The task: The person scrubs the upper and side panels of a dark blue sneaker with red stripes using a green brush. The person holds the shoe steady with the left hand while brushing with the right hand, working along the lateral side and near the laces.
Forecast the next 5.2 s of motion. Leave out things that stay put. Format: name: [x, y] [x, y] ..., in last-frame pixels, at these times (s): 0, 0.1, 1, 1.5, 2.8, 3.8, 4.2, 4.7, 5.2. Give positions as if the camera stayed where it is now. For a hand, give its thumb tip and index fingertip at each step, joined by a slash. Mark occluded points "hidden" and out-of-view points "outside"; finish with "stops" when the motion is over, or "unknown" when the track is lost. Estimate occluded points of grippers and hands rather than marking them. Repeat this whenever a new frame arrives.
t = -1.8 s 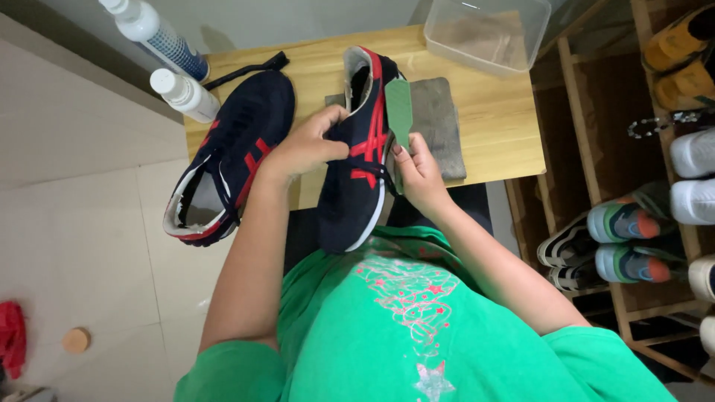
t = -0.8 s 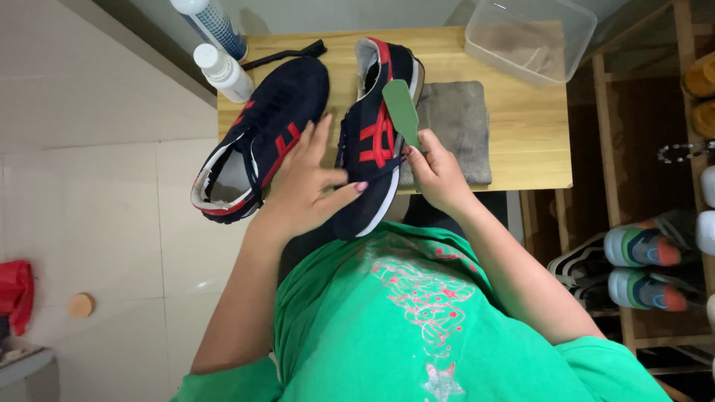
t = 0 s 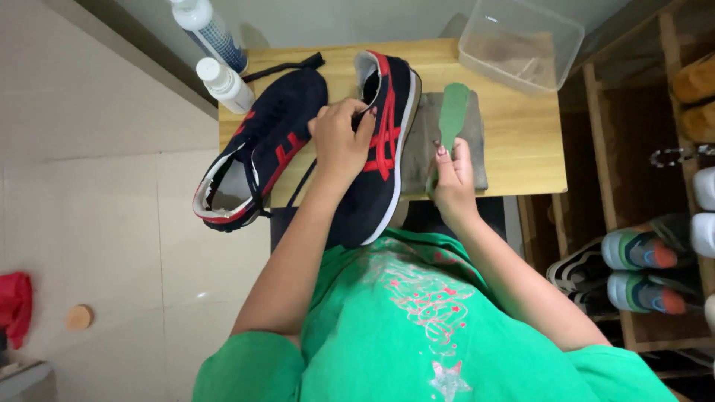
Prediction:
green shoe brush: [450, 127] [434, 136] [432, 129] [436, 108] [432, 98] [430, 109] [425, 102] [428, 99] [429, 125]
left hand: [374, 114]/[368, 114] [380, 112]/[376, 113] [384, 111]/[381, 116] [392, 106]/[382, 116] [378, 109]/[373, 121] stops
right hand: [446, 150]/[439, 147] [429, 160]/[423, 159] [430, 149]/[423, 146] [438, 129]/[427, 124] [434, 124]/[426, 110] [428, 126]/[420, 116] [425, 125]/[419, 113] [432, 121]/[424, 112] [427, 141]/[421, 142]

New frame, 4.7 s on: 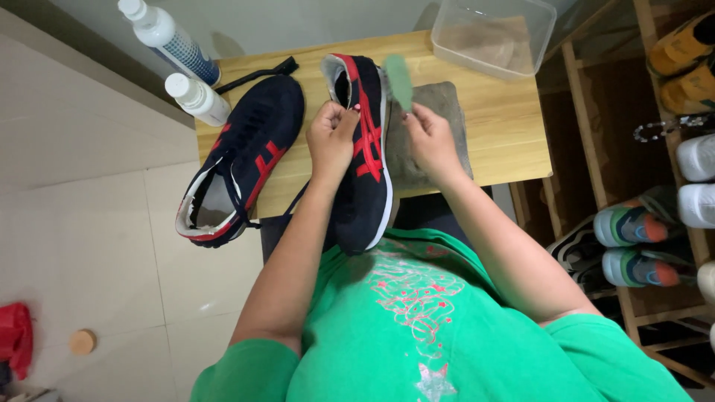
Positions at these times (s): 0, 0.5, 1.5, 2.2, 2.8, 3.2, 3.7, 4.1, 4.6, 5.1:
green shoe brush: [403, 95] [406, 121] [399, 146] [407, 141] [388, 124] [401, 112] [391, 98] [396, 78] [388, 69] [397, 115]
left hand: [353, 109]/[350, 121] [355, 109]/[352, 121] [348, 107]/[345, 119] [352, 107]/[350, 119] [335, 111]/[334, 121] stops
right hand: [409, 117]/[400, 108] [406, 138]/[399, 139] [400, 164]/[393, 165] [410, 160]/[405, 162] [393, 143]/[387, 142] [404, 133]/[397, 133] [397, 123]/[389, 122] [407, 99]/[396, 94] [400, 92]/[386, 89] [401, 138]/[394, 142]

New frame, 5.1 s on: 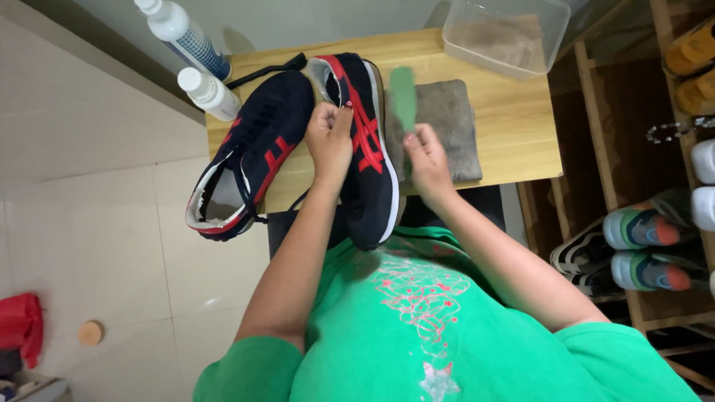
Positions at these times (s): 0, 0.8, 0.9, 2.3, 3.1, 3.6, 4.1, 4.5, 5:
green shoe brush: [407, 113] [397, 142] [407, 141] [404, 94] [390, 69] [390, 113] [402, 121] [405, 114] [407, 100]
right hand: [410, 136]/[403, 140] [399, 162]/[395, 168] [407, 164]/[401, 170] [409, 115]/[404, 120] [402, 94]/[391, 98] [399, 136]/[392, 141] [407, 143]/[402, 150] [408, 135]/[402, 141] [408, 123]/[403, 130]

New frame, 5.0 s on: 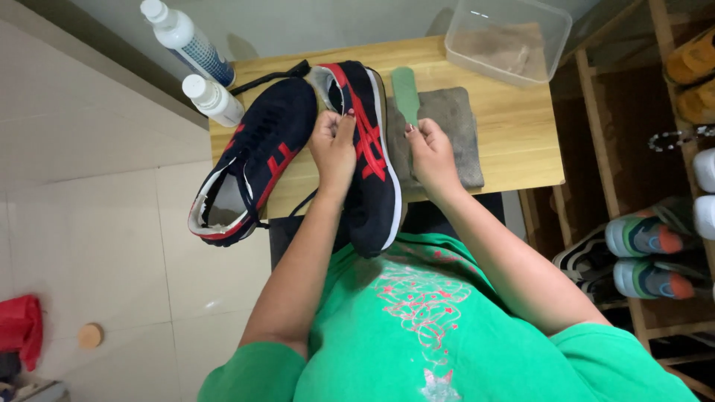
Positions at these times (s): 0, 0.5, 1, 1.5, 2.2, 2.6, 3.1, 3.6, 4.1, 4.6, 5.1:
dark blue sneaker with red stripes: [368, 157] [363, 159] [363, 157] [362, 157] [364, 157] [359, 158] [363, 158] [363, 158] [367, 158] [358, 156] [352, 155]
green shoe brush: [409, 107] [408, 125] [409, 138] [406, 153] [398, 146] [389, 135] [384, 99] [399, 161] [385, 81] [394, 170] [408, 230]
left hand: [348, 114]/[345, 128] [344, 115]/[343, 129] [344, 114]/[343, 127] [343, 115]/[342, 126] [345, 115]/[344, 127] [339, 116]/[338, 129] [345, 117]/[342, 131] [344, 114]/[342, 130] [350, 115]/[346, 132] [337, 120]/[336, 132] [331, 119]/[330, 132]
right hand: [410, 130]/[406, 138] [412, 148]/[406, 154] [411, 162]/[406, 170] [412, 177]/[407, 183] [403, 166]/[400, 174] [396, 154]/[394, 161] [394, 121]/[385, 124] [409, 184]/[405, 193] [398, 104]/[392, 114] [400, 195]/[398, 204] [426, 252]/[426, 263]

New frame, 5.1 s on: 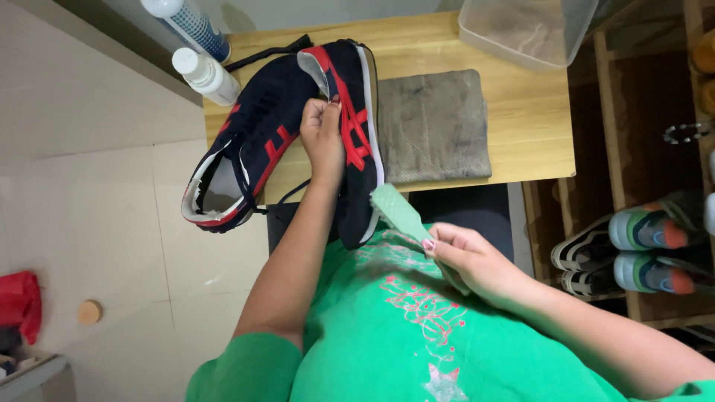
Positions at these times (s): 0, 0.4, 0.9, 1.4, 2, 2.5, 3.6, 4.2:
green shoe brush: [411, 224] [397, 130] [392, 142] [395, 133] [398, 104] [398, 62] [405, 54] [409, 62]
left hand: [333, 104]/[332, 118] [333, 106]/[332, 120] [336, 107]/[334, 122] [342, 105]/[341, 119] [340, 105]/[339, 118] [343, 103]/[341, 117] stops
right hand: [429, 248]/[429, 259] [409, 154]/[405, 162] [398, 166]/[394, 172] [397, 158]/[393, 164] [403, 128]/[399, 139] [408, 91]/[400, 99] [414, 76]/[403, 82] [420, 85]/[409, 86]

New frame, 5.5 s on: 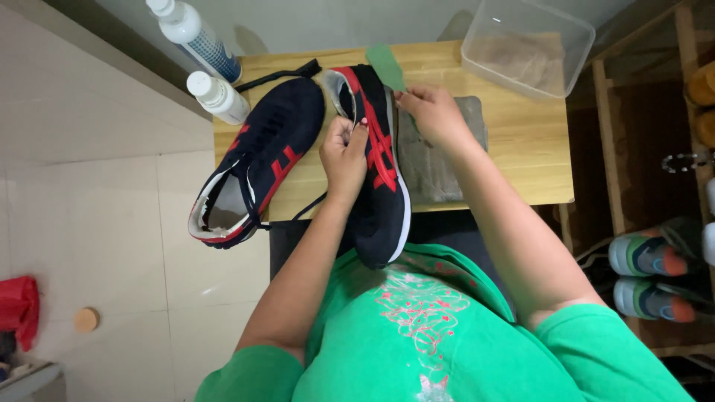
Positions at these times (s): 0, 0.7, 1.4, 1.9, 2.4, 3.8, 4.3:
green shoe brush: [393, 78] [413, 62] [406, 58] [427, 79] [430, 115] [422, 163] [416, 180]
right hand: [402, 99]/[396, 110] [423, 79]/[415, 94] [417, 79]/[409, 92] [433, 106]/[423, 113] [434, 134]/[427, 145] [430, 183]/[427, 196] [422, 197]/[420, 212]

